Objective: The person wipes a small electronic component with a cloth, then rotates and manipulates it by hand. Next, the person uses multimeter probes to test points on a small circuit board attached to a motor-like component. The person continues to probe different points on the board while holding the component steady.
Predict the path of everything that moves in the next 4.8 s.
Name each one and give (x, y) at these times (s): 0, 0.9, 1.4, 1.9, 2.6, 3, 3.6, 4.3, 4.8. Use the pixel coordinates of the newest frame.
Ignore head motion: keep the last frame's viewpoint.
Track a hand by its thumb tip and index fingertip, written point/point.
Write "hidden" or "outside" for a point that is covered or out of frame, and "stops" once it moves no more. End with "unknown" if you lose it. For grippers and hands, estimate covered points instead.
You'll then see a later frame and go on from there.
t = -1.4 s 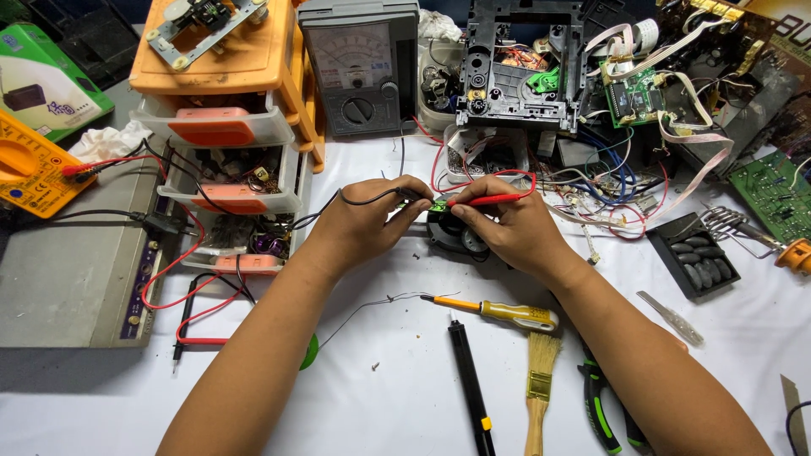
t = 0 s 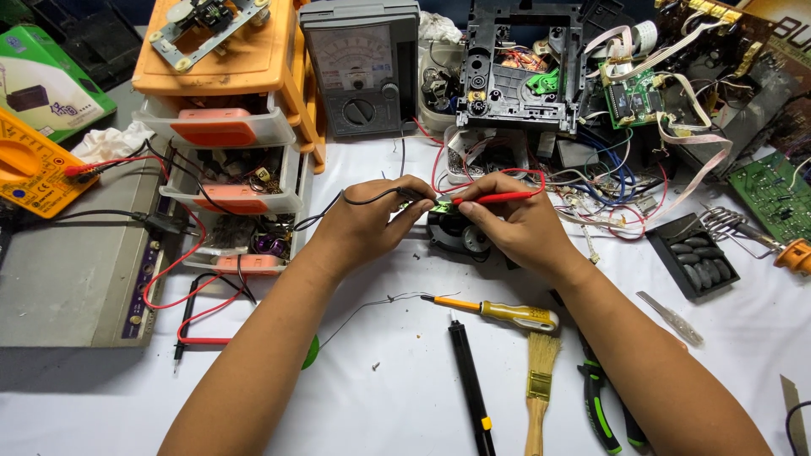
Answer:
black multimeter probe: (408, 194) (409, 191) (409, 190) (408, 191) (411, 188) (412, 189) (403, 183) stops

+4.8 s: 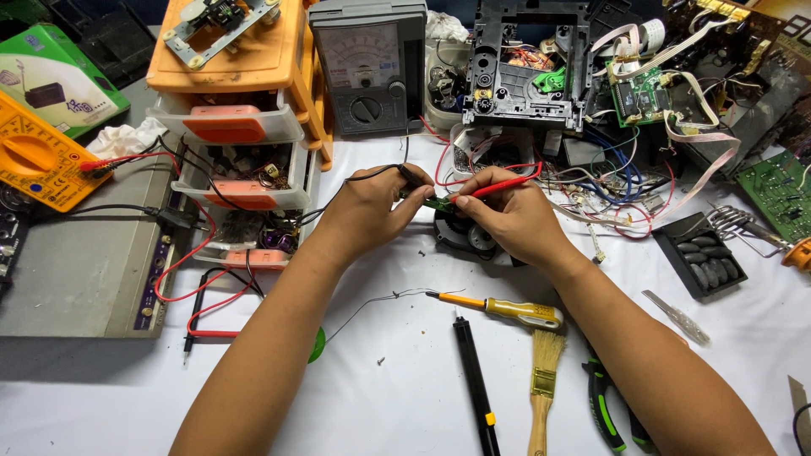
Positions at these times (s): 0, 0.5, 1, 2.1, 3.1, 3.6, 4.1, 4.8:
black multimeter probe: (411, 176) (407, 173) (406, 173) (406, 172) (405, 172) (401, 165) (380, 149) (382, 152)
red multimeter probe: (498, 186) (496, 185) (498, 185) (500, 186) (499, 185) (505, 181) (546, 157) (534, 251)
small green circuit board: (438, 204) (436, 204) (438, 207) (438, 208) (437, 208) (437, 201) (424, 184) (424, 195)
left hand: (424, 190)/(426, 184) (423, 186)/(424, 181) (422, 186)/(423, 183) (424, 186)/(425, 183) (425, 186)/(424, 183) (424, 179)/(425, 173) (406, 155)/(409, 153) (391, 148)/(397, 154)
right hand: (461, 201)/(458, 192) (459, 199)/(458, 190) (460, 203)/(459, 194) (462, 204)/(460, 194) (460, 204)/(458, 195) (465, 197)/(465, 188) (517, 151)/(513, 153) (517, 242)/(539, 268)

